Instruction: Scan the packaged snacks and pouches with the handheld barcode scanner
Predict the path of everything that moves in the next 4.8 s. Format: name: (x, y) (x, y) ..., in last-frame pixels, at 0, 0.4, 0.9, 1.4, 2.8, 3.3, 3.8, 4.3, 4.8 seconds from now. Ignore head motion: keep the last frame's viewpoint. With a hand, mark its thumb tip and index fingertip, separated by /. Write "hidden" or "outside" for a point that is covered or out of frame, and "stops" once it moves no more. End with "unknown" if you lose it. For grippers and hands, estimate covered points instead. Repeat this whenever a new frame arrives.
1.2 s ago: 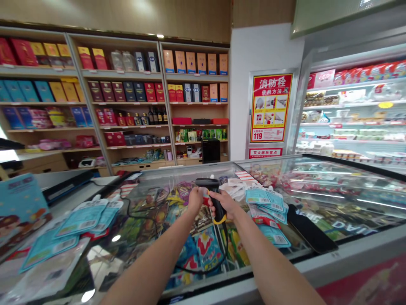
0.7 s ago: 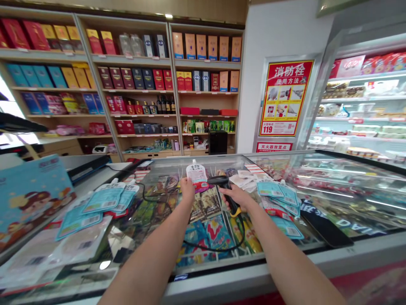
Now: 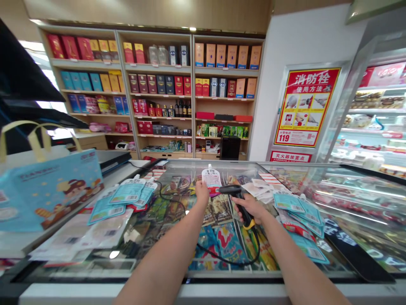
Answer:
black and yellow barcode scanner: (239, 200) (209, 194) (150, 199) (154, 198) (264, 188) (260, 193) (256, 198) (255, 199) (219, 198)
white and red spouted pouch: (211, 180) (179, 176) (122, 193) (124, 192) hidden (116, 190) stops
flat white snack packet: hidden hidden hidden hidden hidden (232, 172) (231, 175) (230, 178) (184, 184)
left hand: (204, 182)/(205, 184) (169, 177)/(171, 179) (109, 191)/(112, 193) (111, 195)/(119, 187) unknown
right hand: (230, 199)/(235, 200) (199, 194)/(205, 197) (136, 200)/(147, 201) (140, 199)/(150, 201) (254, 186)/(257, 189) (252, 189)/(255, 193) (247, 196)/(251, 199) (246, 198)/(249, 201) (209, 199)/(215, 202)

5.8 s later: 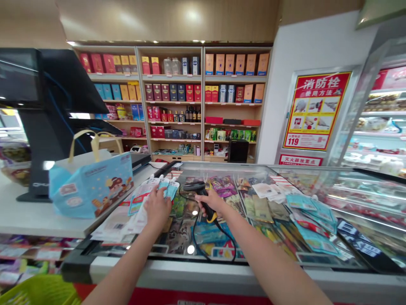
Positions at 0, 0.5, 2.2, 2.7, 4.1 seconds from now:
black and yellow barcode scanner: (202, 197) (265, 186) (267, 192) (266, 193) (186, 203)
flat white snack packet: (142, 215) (151, 212) stops
flat white snack packet: hidden hidden (244, 173) (245, 175) (132, 212)
left hand: (167, 198)/(167, 189) (251, 190)/(244, 188) (236, 176)/(238, 177) (237, 178)/(239, 178) (124, 208)/(125, 204)
right hand: (193, 197)/(199, 199) (256, 184)/(259, 188) (259, 190)/(263, 192) (257, 192)/(262, 194) (177, 205)/(185, 206)

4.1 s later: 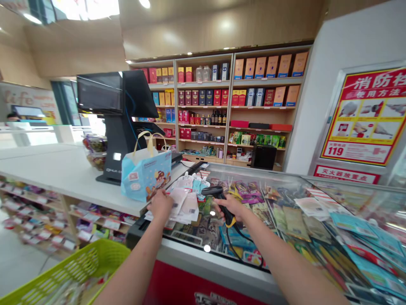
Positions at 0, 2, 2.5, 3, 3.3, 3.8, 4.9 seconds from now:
black and yellow barcode scanner: (220, 200) (327, 199) (324, 202) (309, 209) (307, 209) (303, 209) (215, 201)
flat white snack packet: hidden (295, 210) (289, 193) (267, 186) (266, 186) (263, 184) (177, 197)
left hand: (167, 196)/(166, 192) (297, 214)/(281, 205) (279, 195)/(278, 195) (259, 188)/(259, 189) (259, 188)/(259, 189) (256, 186)/(256, 186) (167, 197)/(167, 194)
right hand: (212, 201)/(218, 203) (318, 195)/(319, 198) (314, 196)/(316, 200) (301, 206)/(303, 209) (298, 208)/(303, 212) (294, 208)/(296, 209) (207, 205)/(212, 203)

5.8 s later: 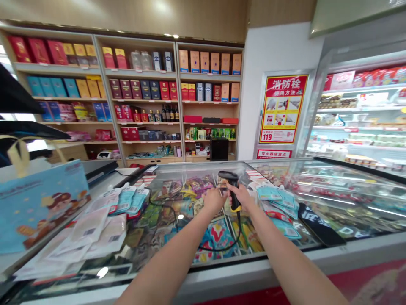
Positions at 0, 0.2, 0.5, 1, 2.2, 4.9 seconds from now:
black and yellow barcode scanner: (232, 186) (247, 183) (248, 183) (244, 188) (226, 192) (240, 190)
flat white snack packet: (237, 194) (237, 192) (238, 182) (221, 177) (203, 178) (89, 221)
left hand: (225, 194)/(220, 194) (241, 196)/(233, 192) (232, 190)/(229, 188) (212, 182)/(213, 184) (196, 183)/(198, 184) unknown
right hand: (225, 184)/(229, 187) (239, 180)/(243, 182) (240, 181)/(245, 183) (236, 186)/(241, 190) (218, 192)/(223, 195) (232, 187)/(238, 192)

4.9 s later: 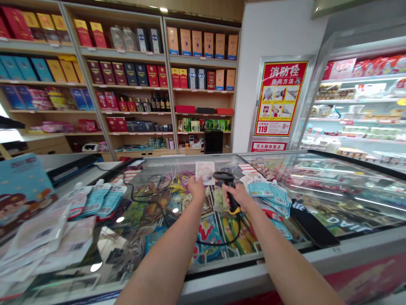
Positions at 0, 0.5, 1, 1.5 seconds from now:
black and yellow barcode scanner: (228, 187) (227, 190) (223, 191) (179, 196)
flat white snack packet: hidden (205, 173) (205, 174) (148, 181)
right hand: (220, 185)/(226, 189) (217, 190)/(225, 194) (214, 191)/(219, 193) (168, 198)/(176, 200)

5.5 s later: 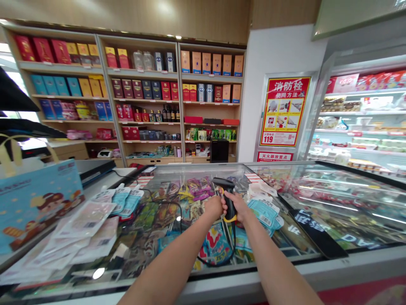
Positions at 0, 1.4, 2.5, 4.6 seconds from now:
black and yellow barcode scanner: (228, 194) (225, 201) (203, 201) (230, 192)
blue spouted pouch: hidden (198, 184) hidden (117, 199)
left hand: (221, 205)/(223, 208) (193, 187)/(194, 185) unknown
right hand: (222, 191)/(223, 195) (215, 200)/(222, 203) (193, 201)/(200, 204) (224, 187)/(223, 190)

